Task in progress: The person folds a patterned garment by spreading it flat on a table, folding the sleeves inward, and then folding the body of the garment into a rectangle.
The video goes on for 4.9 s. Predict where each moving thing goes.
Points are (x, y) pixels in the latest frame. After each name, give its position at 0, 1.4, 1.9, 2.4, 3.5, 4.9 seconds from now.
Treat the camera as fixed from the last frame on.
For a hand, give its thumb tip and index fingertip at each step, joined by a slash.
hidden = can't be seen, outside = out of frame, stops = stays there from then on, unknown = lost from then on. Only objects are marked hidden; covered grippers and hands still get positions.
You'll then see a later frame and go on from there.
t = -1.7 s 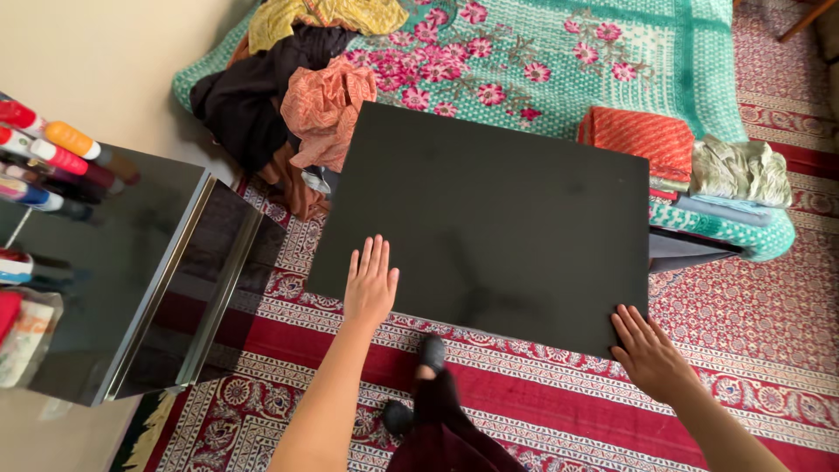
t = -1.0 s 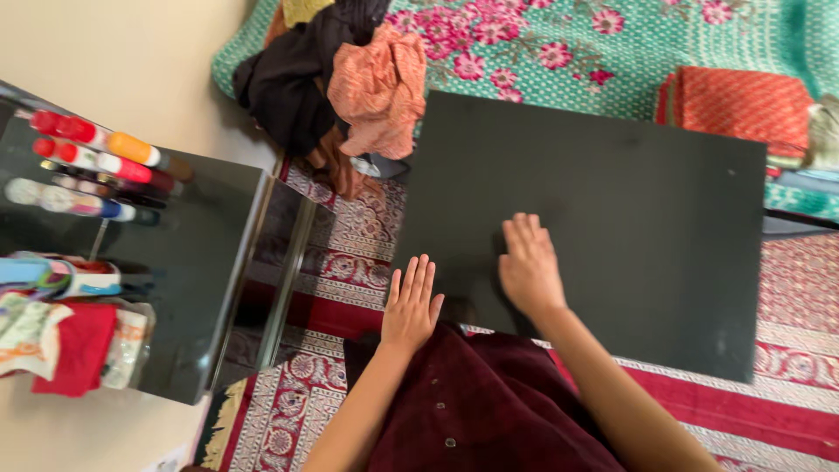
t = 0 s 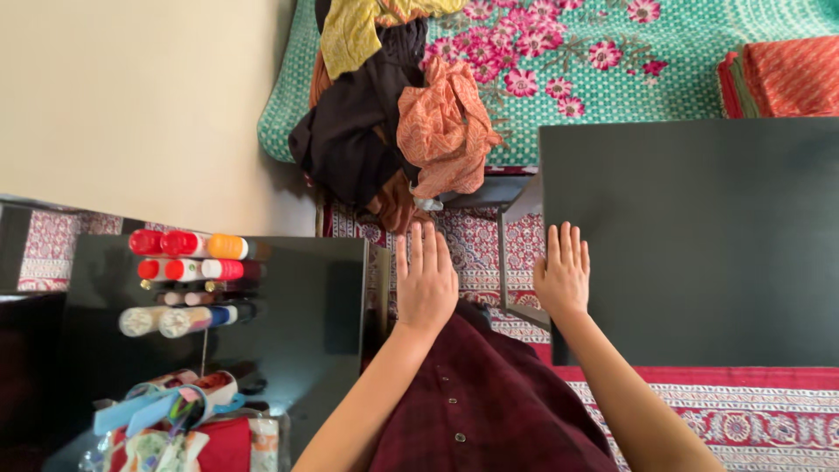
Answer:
orange patterned top: (446, 127) (436, 111) (449, 75) (480, 167) (729, 327) outside
left hand: (450, 263)/(435, 232) (424, 128)/(415, 130) (442, 119)/(443, 110) (460, 156)/(443, 154) (650, 249)/(634, 242) outside
right hand: (541, 259)/(555, 228) (500, 125)/(510, 112) (509, 140)/(516, 123) (538, 162)/(528, 140) outside outside

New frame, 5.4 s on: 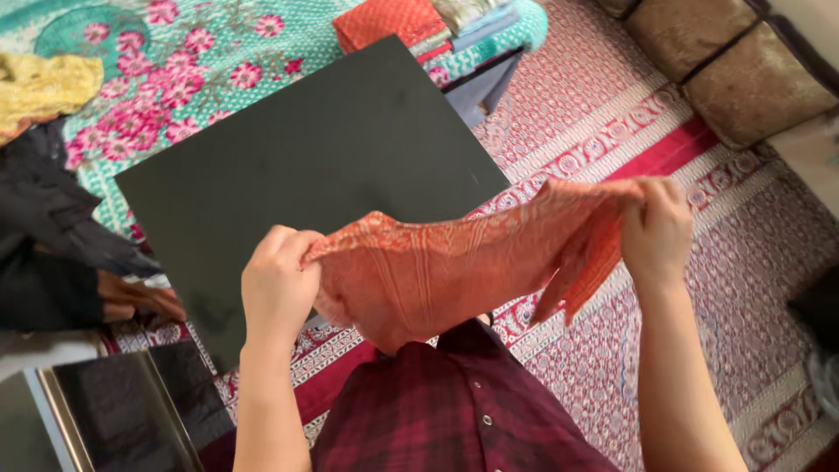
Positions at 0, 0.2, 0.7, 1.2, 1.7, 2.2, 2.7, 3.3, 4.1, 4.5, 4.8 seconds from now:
orange patterned top: (452, 269) (437, 232) (444, 206) (491, 162) (498, 175) (518, 120) (332, 168) (320, 199) (311, 214) (322, 208) (323, 200)
left hand: (313, 259)/(323, 249) (274, 240)/(275, 206) (313, 270)/(318, 253) (372, 256)/(353, 253) (399, 197)/(388, 223) (549, 216)/(530, 246) (298, 276)/(287, 247) (215, 335)/(210, 343) (195, 392)/(169, 401) (191, 379)/(159, 391) (185, 320)/(162, 323)
right hand: (636, 197)/(633, 192) (597, 145)/(591, 132) (583, 96)/(563, 87) (595, 1)/(592, 5) (559, 46)/(549, 46) outside outside (422, 193)/(430, 173) (425, 213)/(432, 189) (348, 193)/(348, 197) (303, 156)/(301, 153)

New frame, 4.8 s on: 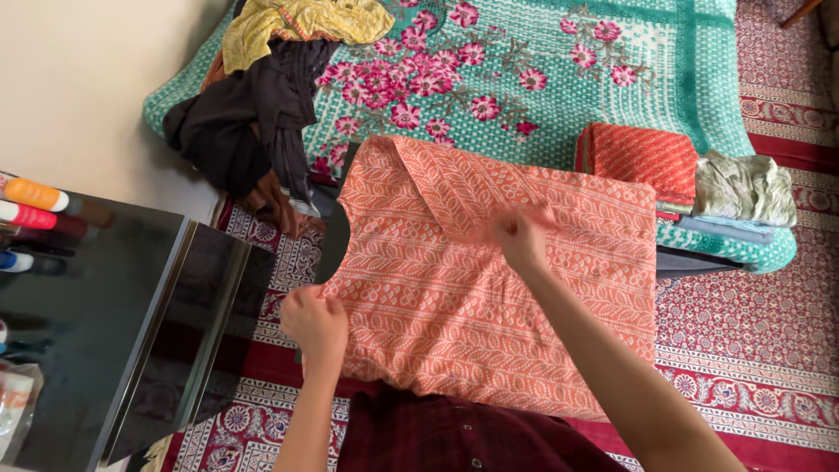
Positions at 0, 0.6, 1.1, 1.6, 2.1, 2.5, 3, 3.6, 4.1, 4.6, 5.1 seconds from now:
orange patterned top: (492, 275) (487, 245) (515, 209) (498, 220) (485, 218) (487, 219) (481, 203) (481, 230) (493, 250) (516, 247) (522, 251)
left hand: (331, 297)/(317, 289) (383, 170)/(361, 148) (366, 183)/(336, 163) (369, 159)/(346, 140) (379, 149)/(358, 121) (362, 168)/(350, 156) (358, 137)/(344, 119) (383, 253)/(358, 232) (347, 311)/(322, 290) (333, 318)/(330, 332) (326, 309)/(323, 314)
right hand: (498, 223)/(497, 218) (563, 277)/(597, 261) (561, 285)/(591, 257) (596, 182)/(607, 163) (600, 186)/(619, 168) (615, 201)/(626, 205) (603, 163)/(615, 152) (595, 323)/(617, 302) (595, 354)/(620, 330) (677, 379)/(654, 364) (701, 392)/(690, 376)

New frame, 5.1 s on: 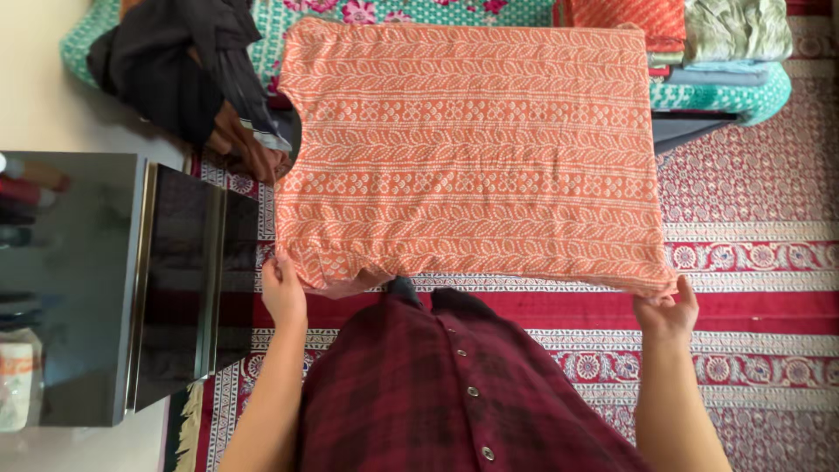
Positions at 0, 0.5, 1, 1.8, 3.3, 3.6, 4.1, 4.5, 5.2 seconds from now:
orange patterned top: (469, 155) (454, 153) (455, 152) (453, 157) (417, 190) stops
left hand: (284, 256)/(284, 262) (273, 232)/(267, 239) (260, 237)/(260, 241) (265, 244)/(251, 242) (311, 228)/(299, 217) (311, 235)/(297, 224) (413, 281)/(407, 248) (271, 259)/(237, 242) (378, 218)/(363, 186)
right hand: (681, 283)/(670, 269) (672, 279)/(658, 264) (717, 265)/(709, 263) (692, 248)/(688, 233) (615, 301)/(617, 284) (591, 289)/(595, 268) (451, 277)/(460, 242) (504, 271)/(524, 238) (431, 228)/(441, 195)

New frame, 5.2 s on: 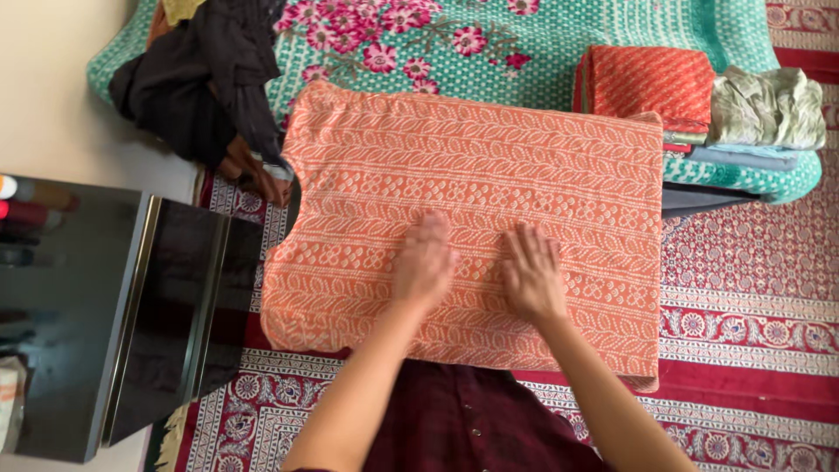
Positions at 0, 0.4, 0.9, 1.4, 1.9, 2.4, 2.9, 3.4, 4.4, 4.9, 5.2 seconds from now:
orange patterned top: (472, 229) (472, 229) (472, 229) (472, 229) (472, 229) (472, 229) (472, 229) (472, 229) (472, 229) (485, 197) (477, 192)
left hand: (455, 246)/(440, 214) (356, 220)/(327, 201) (380, 162)/(352, 141) (520, 134)/(518, 99) (357, 97)/(331, 71) (401, 154)/(375, 130) (412, 237)/(384, 214) (417, 289)/(394, 258) (478, 324)/(485, 305) (479, 314)/(483, 297) (479, 317)/(484, 299)
right hand: (503, 259)/(512, 228) (654, 249)/(682, 228) (612, 191)/(638, 168) (543, 138)/(550, 108) (645, 100)/(676, 72) (604, 197)/(631, 173) (625, 279)/(643, 259) (617, 324)/(650, 309) (526, 330)/(519, 301) (676, 336)/(687, 319) (685, 337)/(671, 343)

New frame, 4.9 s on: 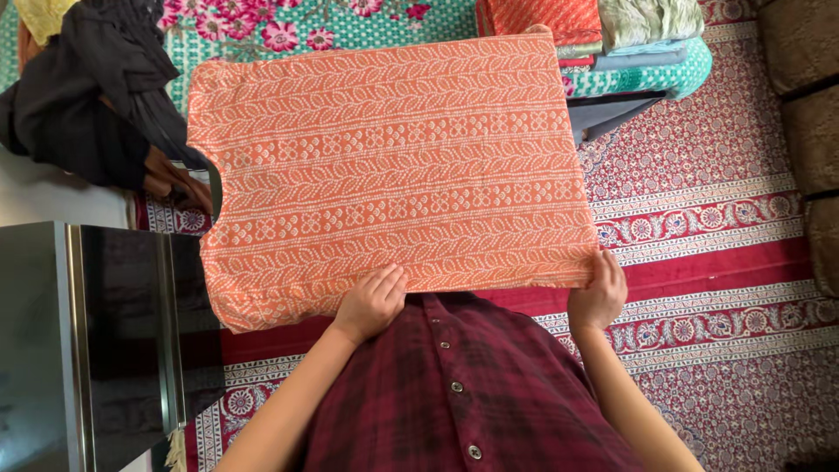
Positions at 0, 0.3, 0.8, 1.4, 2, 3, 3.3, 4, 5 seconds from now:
orange patterned top: (393, 177) (393, 174) (405, 176) (406, 192) (407, 188) (404, 167) (407, 155) (403, 168) (391, 199)
left hand: (403, 293)/(403, 275) (403, 295)/(404, 277) (393, 295)/(384, 262) (233, 312)/(221, 318) (230, 337)/(247, 335) (199, 265)/(225, 285) (206, 226)/(230, 244) (225, 241)/(212, 250) (246, 301)/(263, 286)
right hand: (590, 270)/(597, 252) (605, 269)/(597, 278) (636, 307)/(598, 267) (622, 274)/(607, 261) (630, 289)/(618, 278) (661, 217)/(650, 216) (644, 185)/(634, 184) (619, 215)/(617, 208) (386, 290)/(374, 301)

